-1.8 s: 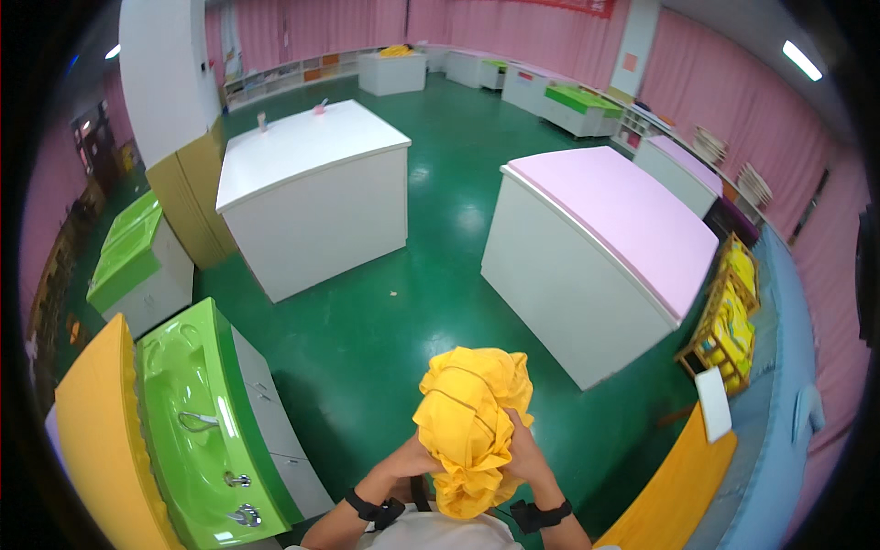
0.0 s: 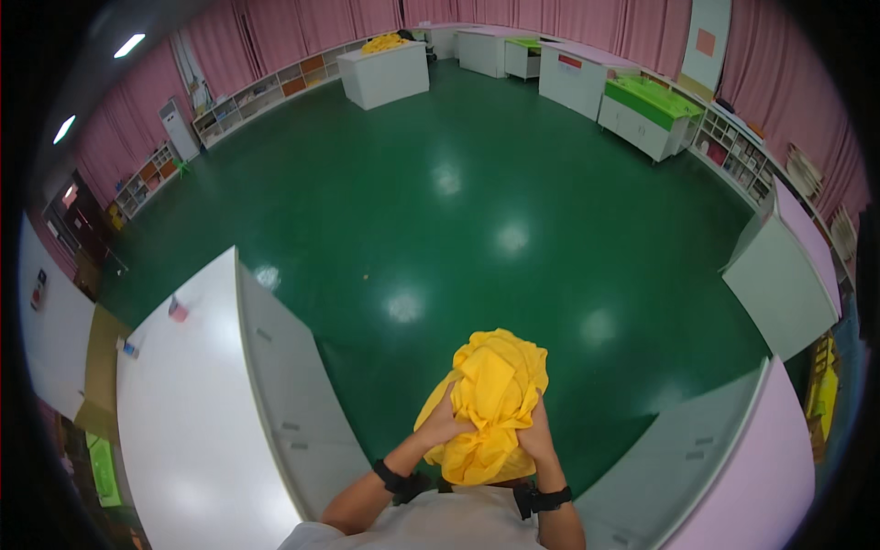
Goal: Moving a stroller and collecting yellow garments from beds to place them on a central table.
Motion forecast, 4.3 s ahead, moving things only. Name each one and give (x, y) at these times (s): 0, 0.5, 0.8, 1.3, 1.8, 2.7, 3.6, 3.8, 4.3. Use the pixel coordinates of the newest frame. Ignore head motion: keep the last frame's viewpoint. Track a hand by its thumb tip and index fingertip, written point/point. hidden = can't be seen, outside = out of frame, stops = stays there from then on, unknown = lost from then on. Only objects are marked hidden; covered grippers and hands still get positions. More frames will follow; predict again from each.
yellow ruffled bed cover: (488, 403) (459, 158) (458, 107) (454, 69) (440, 55) (416, 45) (398, 39) (391, 37) (377, 29)
left hand: (481, 420)/(470, 367) (464, 234)/(450, 214) (460, 170)/(450, 159) (455, 111)/(446, 107) (443, 86)/(438, 85) (419, 67)/(415, 68) (400, 57)/(395, 58) (392, 55)/(388, 56) (376, 41)/(373, 40)
right hand: (502, 407)/(523, 379) (479, 232)/(482, 209) (471, 165)/(479, 154) (463, 112)/(466, 106) (450, 87)/(453, 82) (424, 67)/(423, 65) (405, 55)/(404, 54) (397, 53)/(395, 52) (383, 40)/(381, 38)

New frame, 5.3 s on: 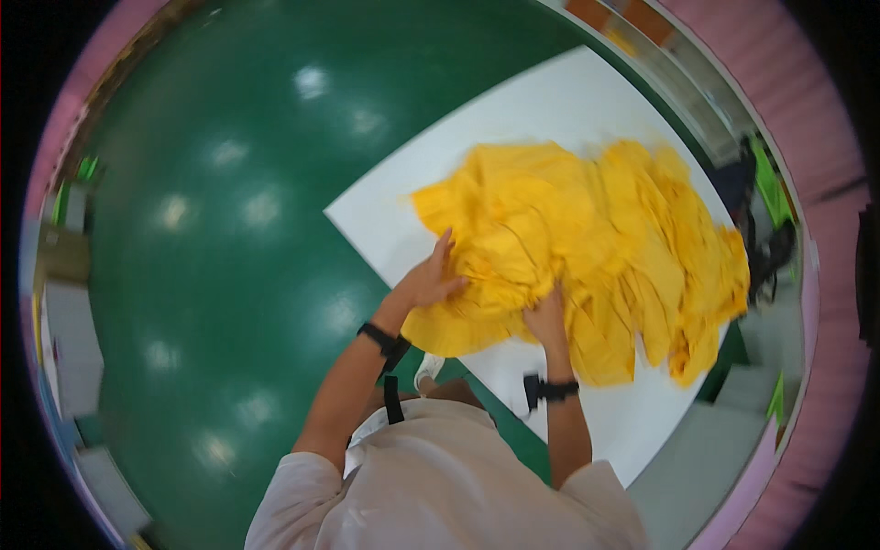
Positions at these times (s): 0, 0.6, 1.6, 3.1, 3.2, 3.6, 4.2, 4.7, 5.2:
yellow ruffled bed cover: (495, 247) (462, 279) hidden hidden hidden hidden hidden hidden hidden
left hand: (459, 275)/(444, 230) (304, 411)/(302, 409) (163, 447)/(169, 446) (87, 443)/(89, 442) (83, 442)/(85, 441) (79, 444)/(80, 444) (75, 451)/(76, 451) unknown
right hand: (523, 297)/(541, 265) (304, 337)/(301, 332) (122, 406)/(122, 405) (75, 425)/(76, 425) stops

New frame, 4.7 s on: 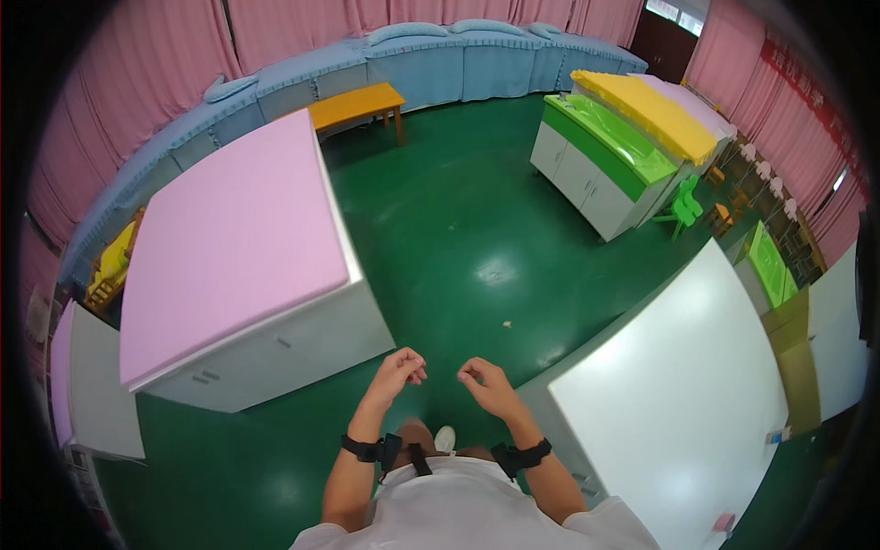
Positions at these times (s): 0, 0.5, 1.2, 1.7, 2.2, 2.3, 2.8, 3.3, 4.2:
left hand: (419, 356)/(421, 362) (448, 175)/(449, 180) (458, 105)/(459, 108) (476, 74)/(475, 75) (512, 61)/(511, 62) (516, 58)/(515, 59) (555, 61)/(554, 61) (588, 77)/(591, 79) (605, 71)/(609, 73)
right hand: (461, 372)/(463, 372) (501, 207)/(502, 211) (521, 111)/(523, 115) (514, 83)/(515, 86) (537, 71)/(538, 73) (544, 68)/(544, 70) (568, 80)/(577, 80) (579, 84)/(582, 85) (595, 52)/(598, 51)

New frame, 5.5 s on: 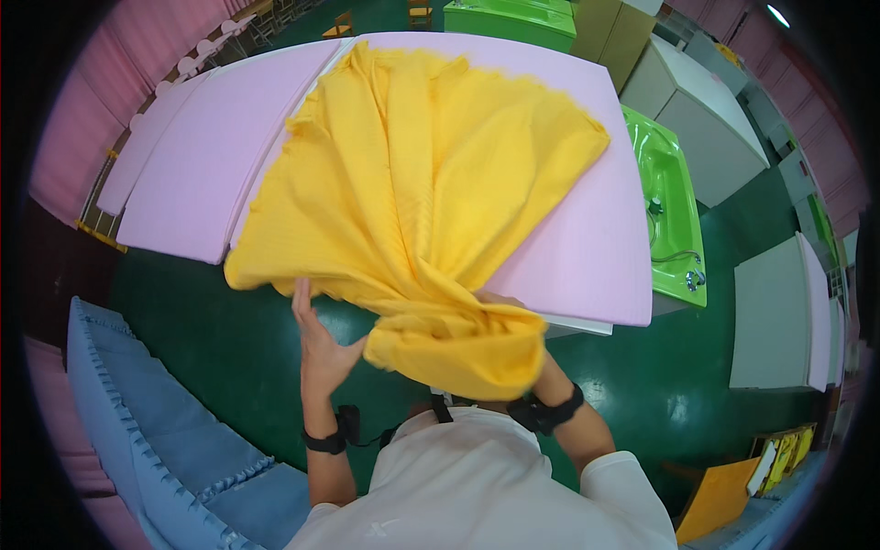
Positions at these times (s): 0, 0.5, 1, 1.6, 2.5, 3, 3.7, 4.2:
yellow ruffled bed cover: (419, 220) (482, 242) (562, 317) (645, 370) (754, 407) (772, 336) (764, 258) (772, 224)
left hand: (377, 334)/(321, 278) (495, 267)/(480, 219) (601, 361)/(608, 341) (705, 422)/(709, 407) (766, 363)/(767, 355) (776, 325)/(772, 307) (781, 251)/(779, 246) (785, 208)/(786, 206)
right hand: (462, 334)/(450, 308) (518, 444)/(514, 422) (664, 431)/(669, 414) (703, 449)/(728, 441) (769, 424)/(763, 429) (798, 336)/(792, 333) (798, 253)/(793, 251) (793, 209)/(789, 208)

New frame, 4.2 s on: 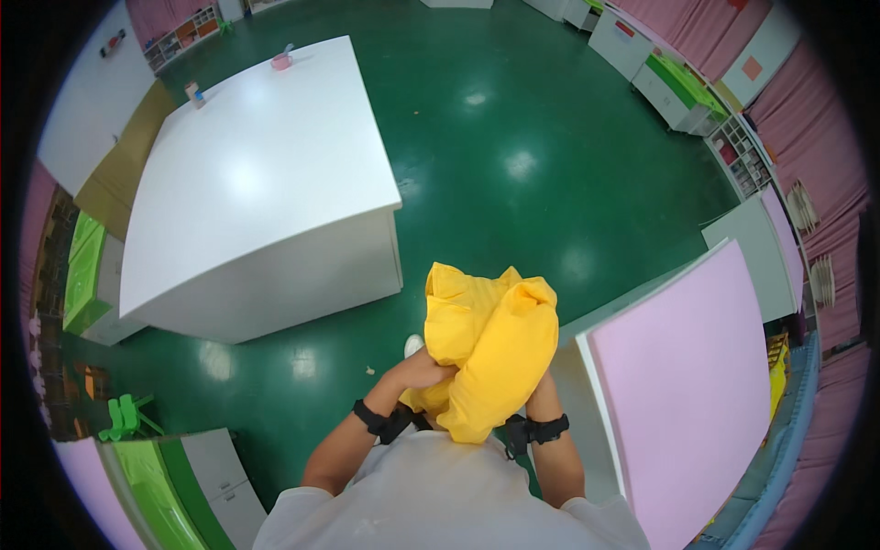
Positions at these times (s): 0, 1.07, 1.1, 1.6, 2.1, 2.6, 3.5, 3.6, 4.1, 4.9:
yellow ruffled bed cover: (484, 346) (515, 87) (514, 82) (517, 41) (515, 19) (507, 3) outside outside outside outside
left hand: (460, 366)/(474, 342) (512, 81)/(507, 78) (511, 77)/(506, 75) (515, 36)/(513, 38) (510, 15)/(509, 19) outside outside outside outside outside
right hand: (527, 312)/(516, 303) (543, 90)/(539, 94) (541, 85)/(538, 88) (533, 48)/(533, 46) (529, 18)/(529, 16) (540, 12)/(540, 14) outside outside outside outside

